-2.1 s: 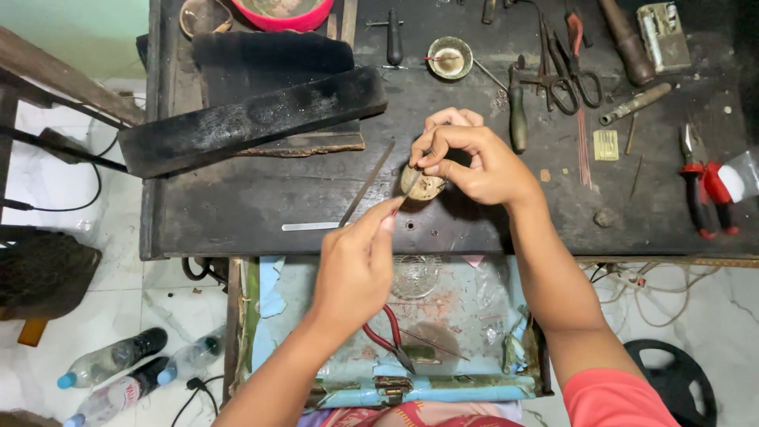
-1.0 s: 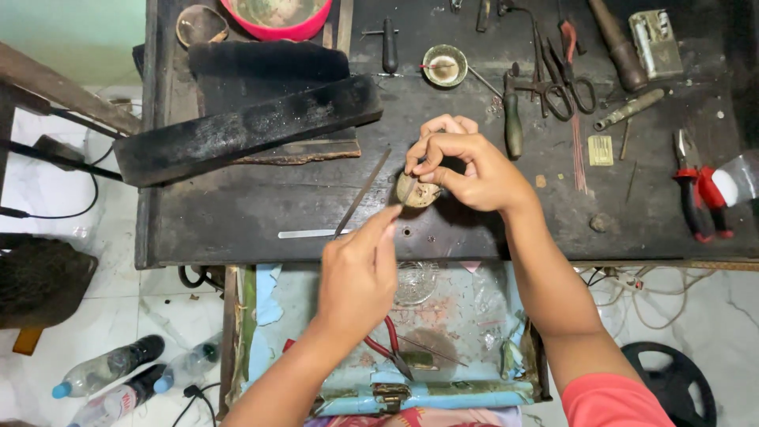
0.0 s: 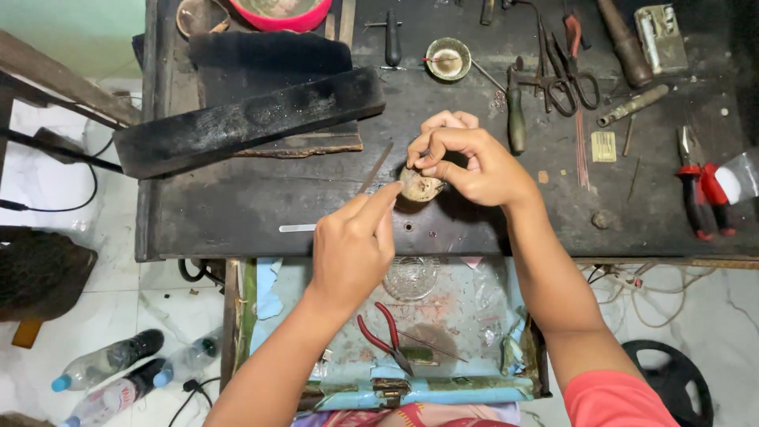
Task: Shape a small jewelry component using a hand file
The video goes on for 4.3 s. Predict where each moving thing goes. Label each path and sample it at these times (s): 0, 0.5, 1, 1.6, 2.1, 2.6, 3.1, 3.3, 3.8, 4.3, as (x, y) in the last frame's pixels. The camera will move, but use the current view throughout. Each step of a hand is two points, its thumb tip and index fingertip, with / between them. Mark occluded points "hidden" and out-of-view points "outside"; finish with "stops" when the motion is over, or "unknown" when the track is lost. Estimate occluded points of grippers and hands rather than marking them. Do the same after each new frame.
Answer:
thin dark needle file: (409, 173) (415, 169) (417, 165) (409, 170) (400, 189) (412, 170) (408, 179) (413, 171) (410, 175) (417, 162)
left hand: (385, 207)/(399, 191) (395, 203)/(409, 185) (396, 199)/(411, 182) (387, 199)/(402, 184) (368, 222)/(386, 205) (393, 199)/(406, 186) (383, 211)/(399, 194) (390, 201)/(406, 186) (388, 207)/(401, 190) (393, 199)/(412, 182)

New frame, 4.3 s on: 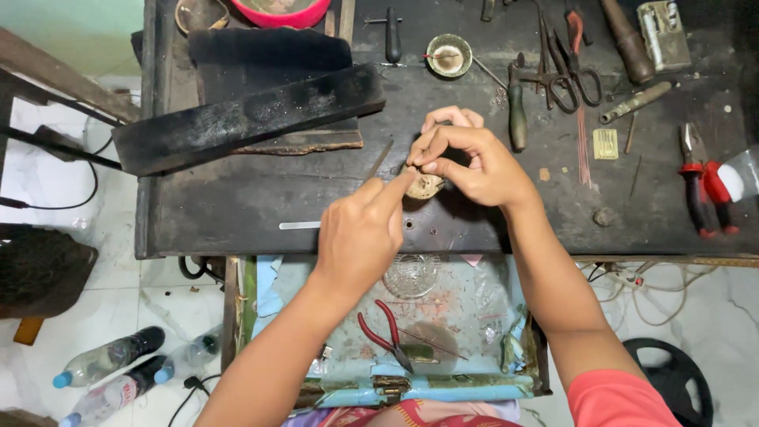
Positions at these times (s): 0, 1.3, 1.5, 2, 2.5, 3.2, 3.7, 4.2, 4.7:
thin dark needle file: (419, 160) (415, 172) (405, 186) (412, 181) (413, 180) (416, 174) (409, 182) (411, 180) (414, 176)
left hand: (394, 198)/(413, 181) (403, 195)/(416, 185) (373, 220)/(394, 209) (400, 205)/(414, 194) (398, 213)/(412, 200) (403, 198)/(419, 186) (380, 221)/(404, 209) (389, 208)/(409, 199) (407, 204)/(419, 195)

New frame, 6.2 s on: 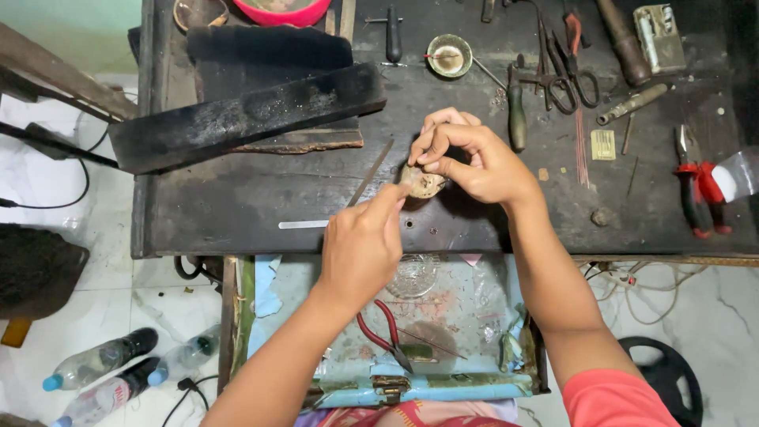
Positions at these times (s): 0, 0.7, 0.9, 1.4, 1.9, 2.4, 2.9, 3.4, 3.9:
left hand: (395, 203)/(409, 194) (405, 192)/(419, 183) (391, 214)/(410, 203) (396, 210)/(411, 195) (400, 198)/(411, 187) (384, 217)/(408, 207) (395, 210)/(415, 201) (405, 197)/(418, 188) (393, 205)/(408, 193)

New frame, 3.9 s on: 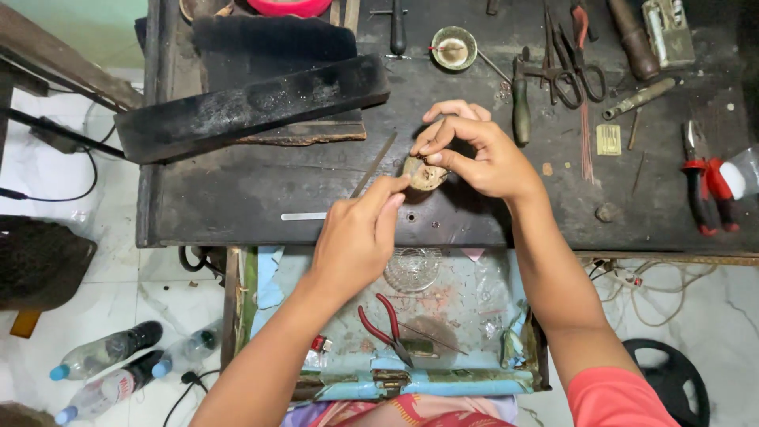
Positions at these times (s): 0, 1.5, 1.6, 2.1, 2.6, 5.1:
left hand: (396, 199)/(411, 186) (408, 185)/(421, 178) (388, 201)/(407, 192) (396, 197)/(415, 186) (387, 204)/(405, 194) unknown
right hand: (424, 157)/(425, 155) (425, 159)/(426, 157) (423, 158)/(425, 155) (424, 157)/(426, 158) (424, 157)/(425, 156) (378, 334)/(371, 335)

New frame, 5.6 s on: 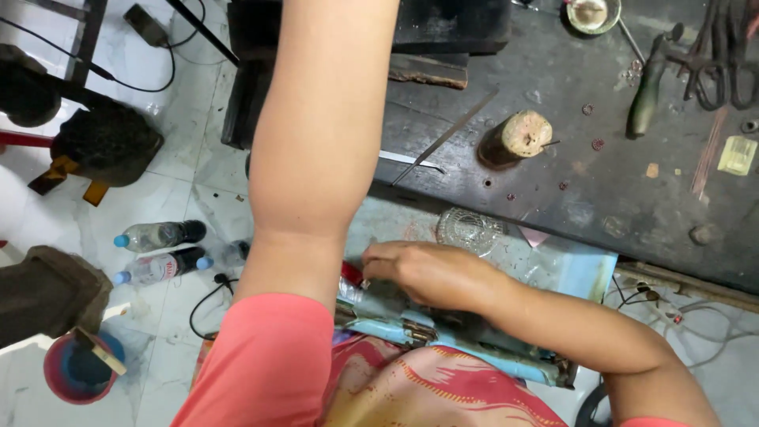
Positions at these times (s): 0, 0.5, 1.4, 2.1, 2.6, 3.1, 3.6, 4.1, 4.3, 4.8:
red-handled needle file: hidden hidden (479, 164) (483, 153) (477, 153) (490, 150) (509, 171) (507, 155) (512, 138) (511, 140)
right hand: (392, 276)/(367, 280) (475, 217)/(437, 234) (536, 129)/(543, 110) (530, 124)/(530, 121) (536, 118)/(536, 116) stops

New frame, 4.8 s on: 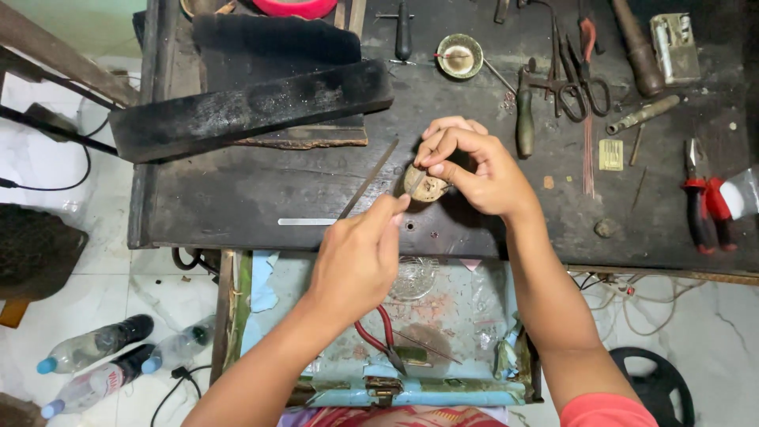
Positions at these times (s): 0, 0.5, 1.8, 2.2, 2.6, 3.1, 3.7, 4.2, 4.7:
red-handled needle file: (409, 193) (405, 192) (411, 180) (410, 184) (405, 195) (410, 181) (418, 174) (413, 178) (400, 194)
left hand: (397, 218)/(412, 207) (381, 224)/(405, 205) (391, 217)/(411, 190) (387, 216)/(408, 197) (377, 226)/(400, 203) (387, 204)/(412, 186) (399, 200)/(419, 184) (388, 202)/(407, 187) (375, 221)/(394, 205)

